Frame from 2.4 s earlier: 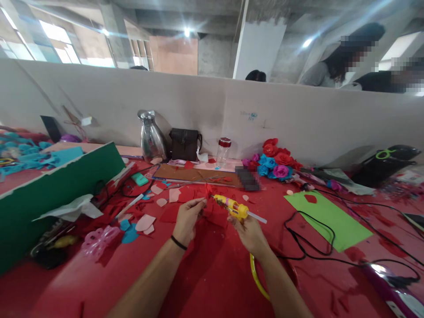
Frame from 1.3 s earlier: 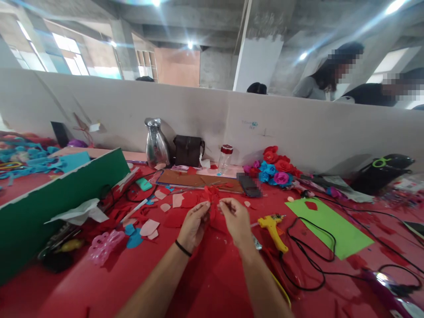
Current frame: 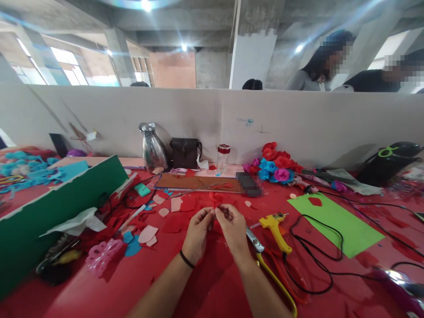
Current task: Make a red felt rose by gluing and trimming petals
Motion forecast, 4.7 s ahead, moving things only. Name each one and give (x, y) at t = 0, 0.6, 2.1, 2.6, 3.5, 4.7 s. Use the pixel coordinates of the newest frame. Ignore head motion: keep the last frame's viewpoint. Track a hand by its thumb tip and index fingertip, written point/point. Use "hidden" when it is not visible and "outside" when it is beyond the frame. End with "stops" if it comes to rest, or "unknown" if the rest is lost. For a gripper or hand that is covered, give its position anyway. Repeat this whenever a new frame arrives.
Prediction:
red felt rose: (215, 201) (215, 201) (218, 199) (219, 200) (214, 209) (219, 213)
right hand: (217, 209)/(216, 209) (217, 209)/(215, 211) (219, 209)/(217, 213) (220, 208)/(218, 212) (231, 204)/(224, 207) (229, 208)/(227, 210)

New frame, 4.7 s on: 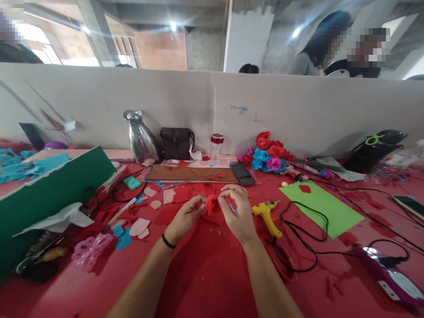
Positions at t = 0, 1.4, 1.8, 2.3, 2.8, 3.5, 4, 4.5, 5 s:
red felt rose: (211, 203) (210, 191) (212, 194) (211, 197) (209, 196) (207, 199) stops
right hand: (221, 198)/(219, 200) (212, 203)/(212, 201) (212, 208)/(210, 204) (214, 208)/(210, 203) (210, 211)/(206, 206) (215, 210)/(207, 208) (208, 212)/(201, 210) stops

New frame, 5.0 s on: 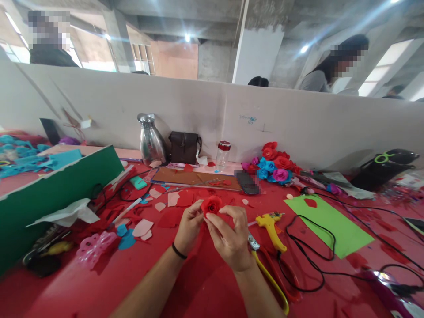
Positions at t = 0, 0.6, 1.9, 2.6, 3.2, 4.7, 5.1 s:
red felt rose: (211, 206) (209, 204) (182, 181) (167, 178) (188, 184) (181, 179) (216, 209)
red felt petal: hidden hidden hidden hidden (204, 208) (220, 221) (220, 221)
left hand: (213, 214)/(213, 209) (211, 210)/(210, 210) (189, 194)/(184, 195) (170, 190)/(165, 191) (190, 199)/(184, 199) (187, 196)/(181, 195) (209, 225)/(206, 221)
right hand: (212, 220)/(207, 216) (219, 219)/(212, 217) (236, 199)/(230, 203) (182, 228)/(183, 222) (206, 209)/(207, 211) (232, 218)/(229, 220) (272, 234)/(276, 225)

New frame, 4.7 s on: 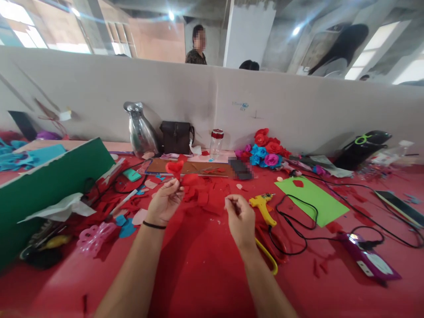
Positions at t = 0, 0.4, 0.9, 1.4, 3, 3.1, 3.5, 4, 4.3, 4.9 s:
red felt rose: (175, 168) (211, 193) (217, 208) (215, 208) (217, 212) (217, 212) (214, 203) (215, 205) (217, 210) (218, 210)
yellow hot glue gun: (262, 206) (261, 204) (276, 207) (237, 243) (237, 237) (241, 234) (256, 223) (244, 235) (236, 241) (231, 248)
red felt petal: (214, 202) (214, 202) (214, 202) (214, 202) (210, 231) (211, 230) (208, 225) (210, 226) (211, 231) (212, 230)
left hand: (182, 184)/(176, 182) (205, 209)/(202, 205) (209, 222)/(207, 220) (209, 220)/(208, 220) (205, 232)/(208, 223) (205, 232)/(208, 223) (206, 226)/(203, 213) (208, 226)/(206, 216) (209, 231)/(209, 222) (208, 231)/(209, 223)
right hand: (226, 200)/(223, 203) (263, 213)/(266, 205) (274, 217)/(277, 204) (234, 254)/(238, 263) (232, 244)/(230, 245) unknown

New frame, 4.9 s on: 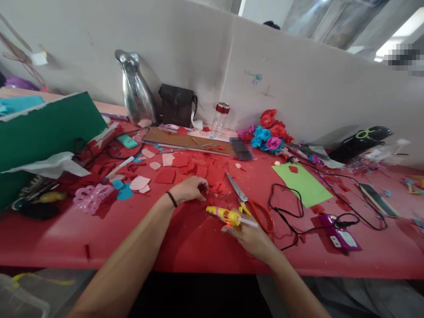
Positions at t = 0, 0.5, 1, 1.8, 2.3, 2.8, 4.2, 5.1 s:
red felt rose: (216, 184) (216, 184) (215, 183) (211, 165) (213, 169) (209, 158) stops
yellow hot glue gun: (227, 216) (231, 222) (227, 217) (258, 185) stops
red felt petal: (210, 201) (211, 201) (210, 200) (210, 186) (211, 188) (229, 161) (224, 157) (222, 156)
left hand: (205, 202)/(206, 194) (205, 202)/(206, 194) (204, 201)/(206, 194) (206, 189)/(201, 176) (206, 191)/(204, 179) (208, 168)/(206, 170) (211, 171)/(212, 172) (208, 173)/(212, 169)
right hand: (222, 225)/(223, 224) (226, 231)/(232, 232) (220, 226)/(228, 227) (257, 189)/(261, 188) (207, 182)/(202, 181) (232, 161)/(230, 164) (224, 163)/(219, 166) (221, 165)/(216, 162)

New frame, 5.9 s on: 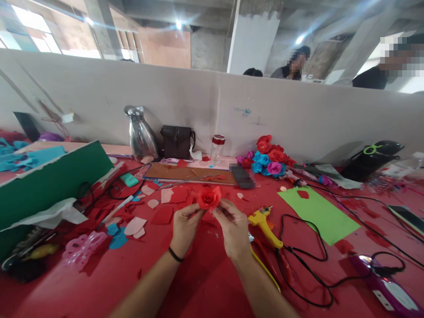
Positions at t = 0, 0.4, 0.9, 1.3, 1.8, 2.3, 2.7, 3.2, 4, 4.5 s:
red felt rose: (208, 199) (211, 201) (210, 201) (208, 197) (201, 192) (201, 193) (202, 193) (207, 196) (210, 196) (211, 197)
left hand: (206, 210)/(209, 206) (207, 211)/(211, 207) (205, 212)/(210, 208) (203, 210)/(208, 206) (208, 207)/(206, 205) (209, 209)/(205, 207) (208, 210)/(204, 209) (211, 212)/(207, 210) (214, 215)/(209, 212) (214, 214)/(210, 211)
right hand: (212, 209)/(211, 201) (210, 208)/(211, 201) (209, 211)/(209, 204) (222, 208)/(222, 195) (214, 207)/(213, 202) (216, 206)/(217, 197) (213, 205)/(216, 200) (213, 205)/(215, 201) (214, 205)/(217, 206) (216, 205)/(225, 198)

